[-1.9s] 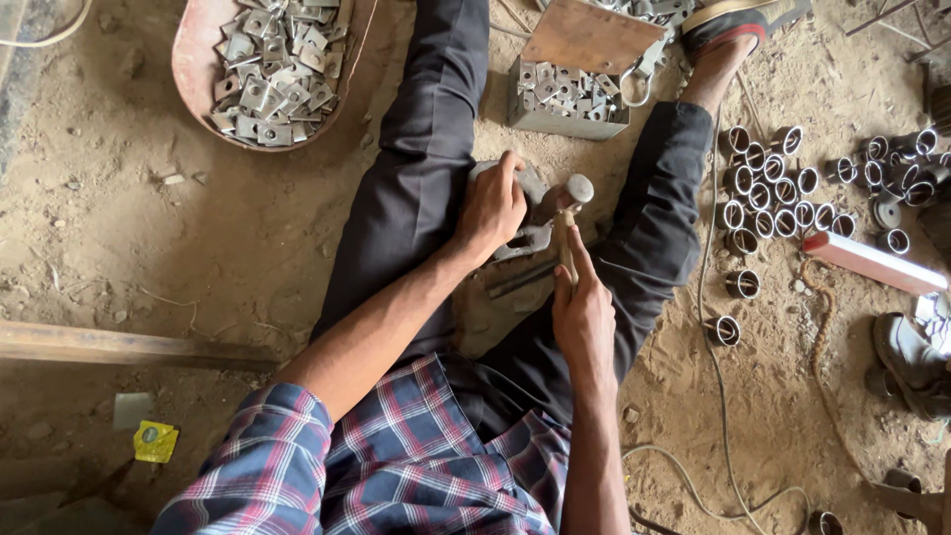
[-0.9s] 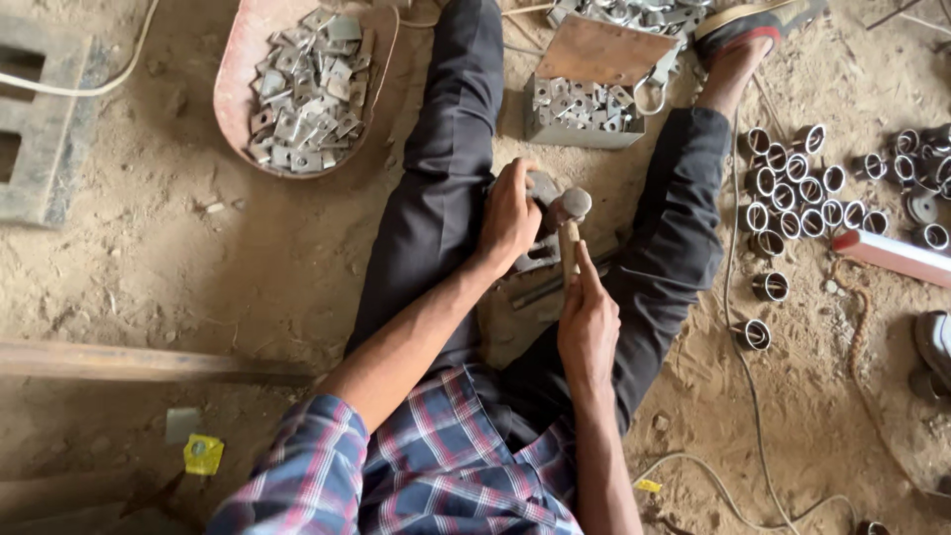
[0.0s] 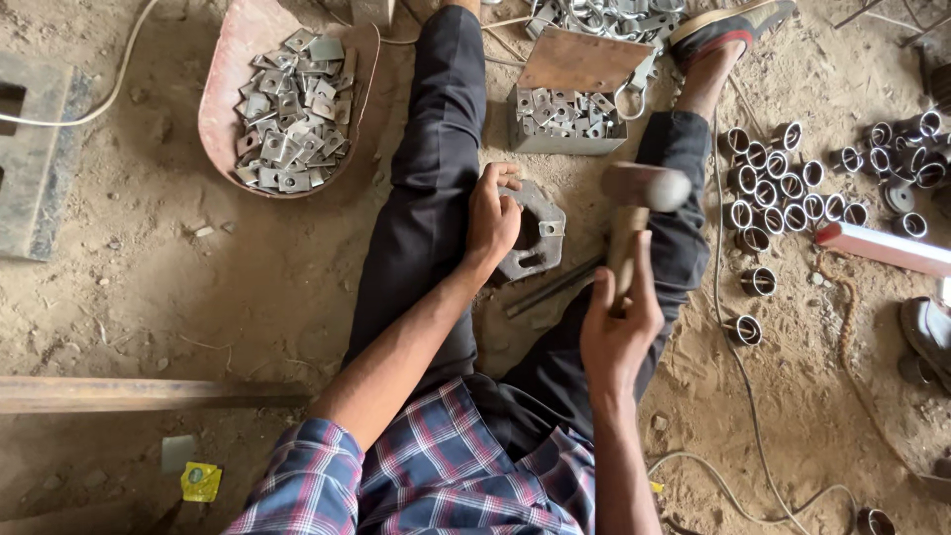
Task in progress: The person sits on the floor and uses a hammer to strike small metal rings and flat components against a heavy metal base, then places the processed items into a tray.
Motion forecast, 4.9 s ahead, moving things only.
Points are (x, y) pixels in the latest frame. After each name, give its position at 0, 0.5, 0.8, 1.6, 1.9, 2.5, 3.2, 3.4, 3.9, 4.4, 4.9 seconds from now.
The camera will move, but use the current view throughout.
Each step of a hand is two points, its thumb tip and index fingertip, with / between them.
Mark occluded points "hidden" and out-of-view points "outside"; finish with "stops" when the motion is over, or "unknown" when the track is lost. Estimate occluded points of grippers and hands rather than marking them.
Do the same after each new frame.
wooden-handled hammer: (627, 238) (569, 262) (617, 266) (603, 256) (593, 254) (572, 250) (575, 260) (565, 263) (621, 279) (616, 273) (622, 267)
small flat metal plate with hole: (551, 229) (537, 213) (550, 226) (551, 237) (544, 242) (544, 242) (544, 242) (545, 241) (548, 237) (567, 231) (566, 232)
left hand: (501, 198)/(513, 169) (516, 206)/(527, 199) (546, 223)/(545, 212) (549, 244)/(551, 232) (517, 215)/(526, 205) (503, 197)/(511, 191) (490, 189)/(505, 186) (496, 200)/(506, 193) (540, 236)/(536, 216) (541, 226)/(539, 220) (527, 231)/(536, 225)
right hand: (602, 272)/(641, 235) (558, 293)/(586, 256) (601, 288)/(628, 260) (584, 285)/(619, 251) (580, 280)/(609, 244) (566, 288)/(582, 245) (568, 286)/(589, 241) (562, 294)/(576, 251) (599, 311)/(633, 276) (601, 308)/(631, 271) (606, 298)/(637, 262)

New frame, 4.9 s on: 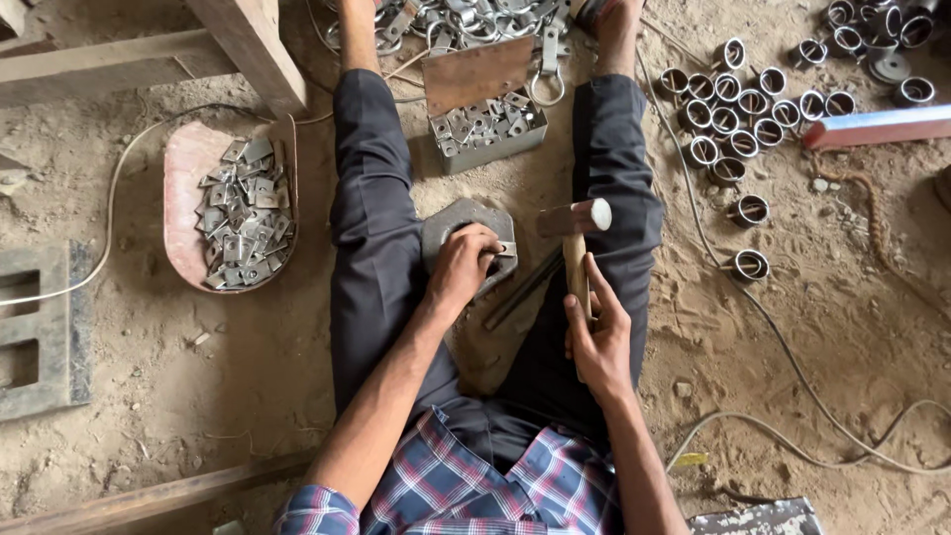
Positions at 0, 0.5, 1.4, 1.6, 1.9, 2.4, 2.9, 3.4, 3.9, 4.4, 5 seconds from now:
wooden-handled hammer: (575, 263) (570, 259) (571, 270) (580, 298) (576, 314) (582, 309) (586, 317) (584, 319) (578, 315) (581, 309) (573, 313)
small flat metal plate with hole: (505, 248) (515, 260) (483, 241) (481, 237) (467, 235) (474, 172) hidden hidden hidden hidden hidden
left hand: (492, 255)/(497, 247) (463, 240)/(479, 223) (488, 243)/(485, 218) (476, 240)/(477, 230) (464, 237)/(462, 231) (464, 174)/(464, 163) (447, 136)/(453, 138) (435, 137)/(455, 148) (448, 125)/(451, 135) (497, 127)/(497, 116) (511, 127)/(503, 98)
right hand: (567, 298)/(591, 253) (564, 294)/(578, 245) (556, 312)/(584, 253) (579, 336)/(585, 277) (584, 353)/(572, 291) (623, 350)/(582, 290) (623, 355)/(577, 294) (623, 358)/(578, 295) (617, 354)/(573, 293) (623, 348)/(577, 287) (614, 349)/(567, 291)

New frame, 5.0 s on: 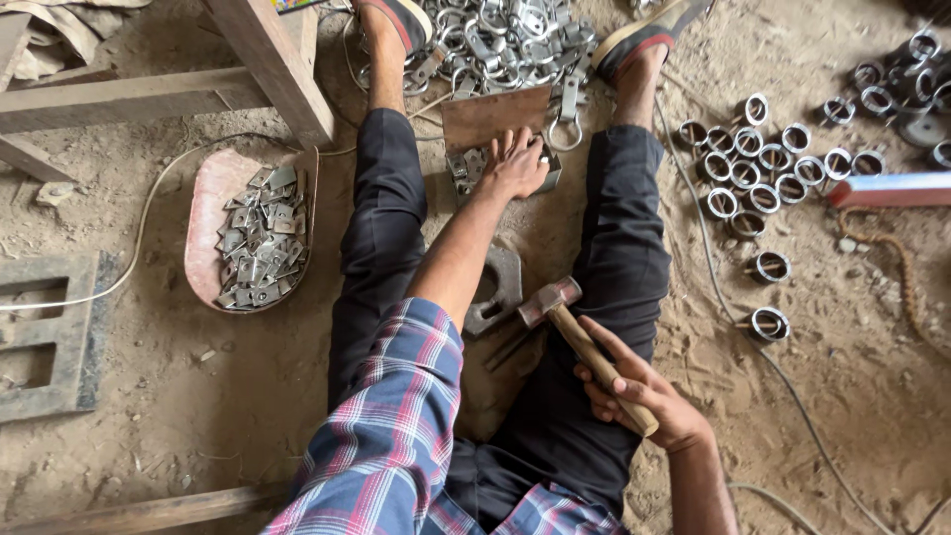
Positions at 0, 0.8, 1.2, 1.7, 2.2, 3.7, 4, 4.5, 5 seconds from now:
wooden-handled hammer: (584, 345) (603, 335) (606, 344) (603, 351) (601, 350) stops
left hand: (545, 164)/(539, 138) (296, 207)/(271, 193) (275, 206)/(270, 204) (247, 188)/(252, 192) (261, 196)/(252, 191) (530, 270)/(530, 258) (527, 277)/(530, 269) (532, 287)/(532, 273) (532, 285)/(534, 274)
right hand: (620, 384)/(582, 324) (641, 375)/(611, 317) (645, 384)/(616, 325) (644, 392)/(617, 331) (632, 386)/(608, 328) stops

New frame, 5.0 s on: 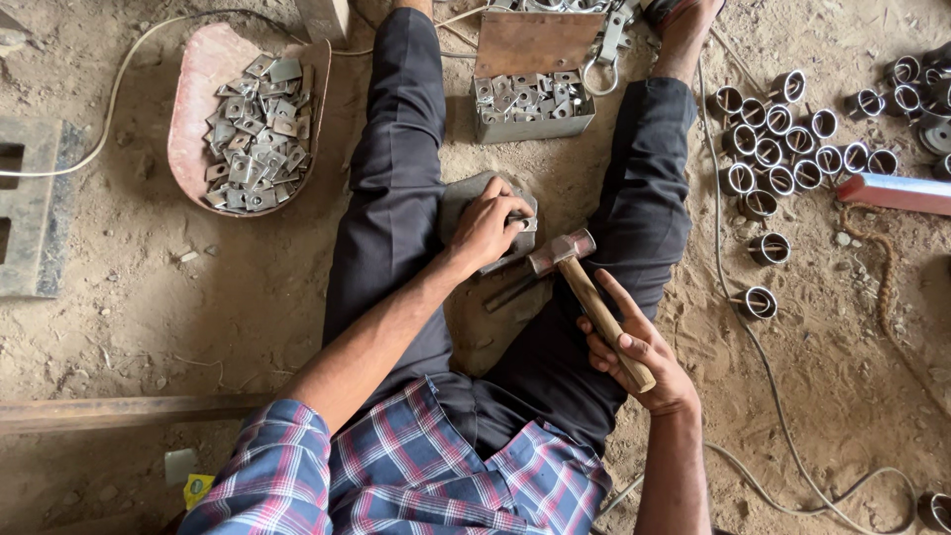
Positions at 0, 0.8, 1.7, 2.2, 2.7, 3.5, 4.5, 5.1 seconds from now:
wooden-handled hammer: (593, 300) (611, 214) (585, 215) (560, 238) (591, 237) (606, 250) (563, 238) (529, 231)
small flat metal plate with hole: (525, 223) (511, 224) (511, 224) (529, 212) (545, 201) hidden (521, 216) (521, 216)
left hand: (523, 224)/(528, 214) (450, 155)/(470, 135) (459, 163)/(477, 145) (475, 163)/(493, 150) (546, 207)/(550, 191) (517, 204)/(516, 198) (493, 179)/(495, 177) (471, 166)/(482, 157)
right hand: (625, 341)/(599, 276) (580, 288)/(638, 196) (563, 268)/(597, 206) (555, 290)/(559, 222) (559, 283)/(613, 230) (561, 286)/(600, 248) (542, 282)/(582, 231) (523, 279)/(539, 220)

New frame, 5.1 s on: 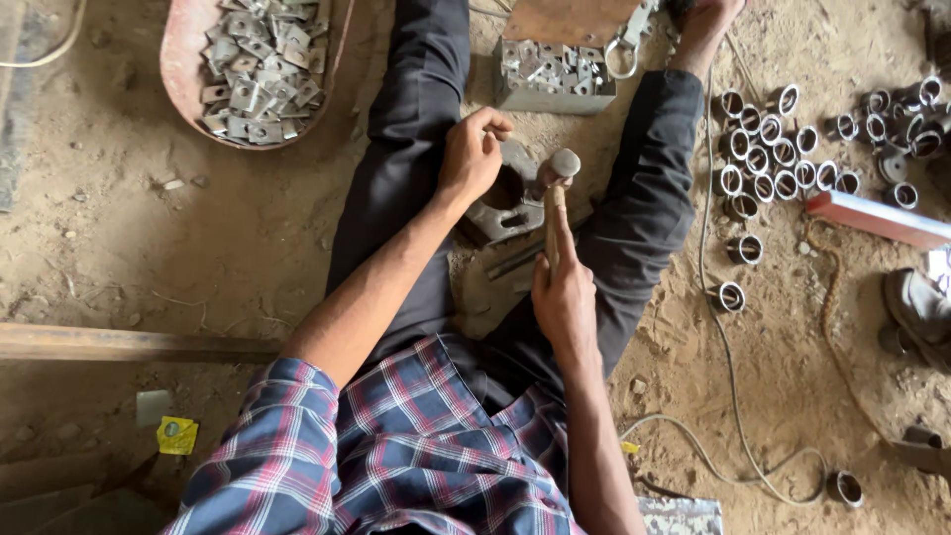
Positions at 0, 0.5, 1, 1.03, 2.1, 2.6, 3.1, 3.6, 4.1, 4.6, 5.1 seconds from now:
wooden-handled hammer: (556, 213) (576, 211) (559, 213) (561, 216) (590, 221) (591, 227) (590, 228) (574, 210) (545, 196) (560, 208) (601, 234)
small flat metal plate with hole: (535, 193) (535, 193) hidden hidden (525, 172) (530, 174) (527, 192) (515, 193) stops
left hand: (491, 134)/(505, 127) (489, 136)/(506, 129) (484, 131)/(507, 121) (485, 132)/(507, 122) (519, 180)/(517, 167) (521, 179)/(527, 171) (518, 198)/(528, 171) (504, 162)/(504, 143) (472, 102)/(478, 82) (487, 148)/(497, 143) (486, 133)/(492, 138)
right hand: (543, 260)/(568, 203) (555, 252)/(592, 194) (547, 265)/(568, 208) (549, 265)/(570, 207) (565, 254)/(602, 208) (564, 255)/(602, 213) (565, 257)/(602, 214) (544, 259)/(590, 206) (535, 246)/(557, 186) (541, 256)/(573, 209) (565, 269)/(619, 237)

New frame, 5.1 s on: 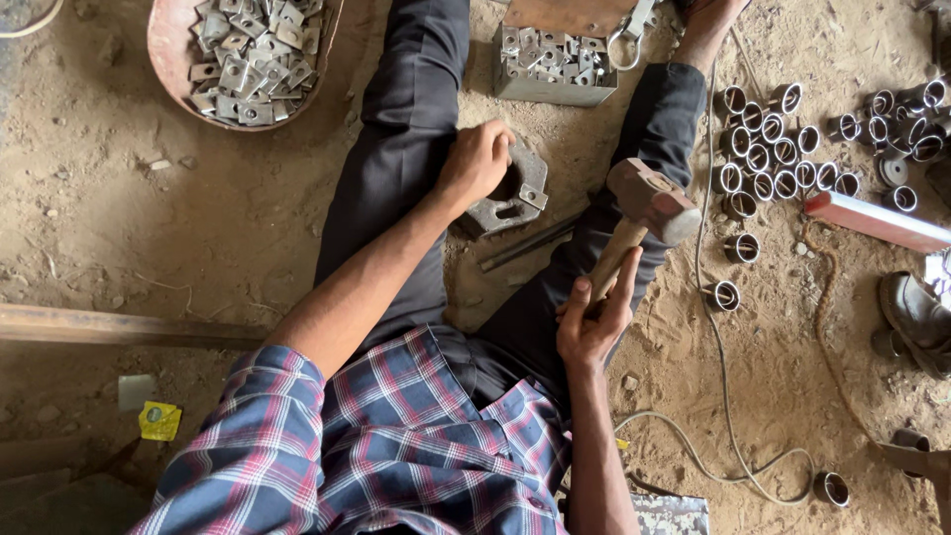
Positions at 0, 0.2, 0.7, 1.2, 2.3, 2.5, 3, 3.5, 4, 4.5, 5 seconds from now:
wooden-handled hammer: (621, 245) (589, 234) (553, 231) (639, 253) (599, 227) (557, 214) (596, 226) (559, 207) (576, 221) (563, 226) (568, 226)
small flat metal plate with hole: (532, 196) (532, 196) (534, 197) (536, 198) (529, 187) (529, 187) (529, 187) (529, 187) (516, 153) (575, 53) hidden
left hand: (505, 135)/(511, 141) (501, 129)/(509, 135) (503, 135)/(512, 139) (532, 204)/(525, 191) (495, 126)/(507, 126) (489, 130)/(505, 130) (499, 135)/(510, 135) (500, 143)/(509, 136) (516, 150)/(514, 137) (554, 43)/(556, 36) (563, 71)/(553, 51)
right hand: (582, 279)/(639, 250) (563, 274)/(603, 236) (539, 280)/(567, 233) (619, 272)/(638, 239) (567, 263)/(617, 226) (547, 264)/(569, 206) (566, 262)/(612, 227) (545, 252)/(571, 193) (554, 252)/(591, 215) (549, 258)/(604, 223) (555, 259)/(611, 225)

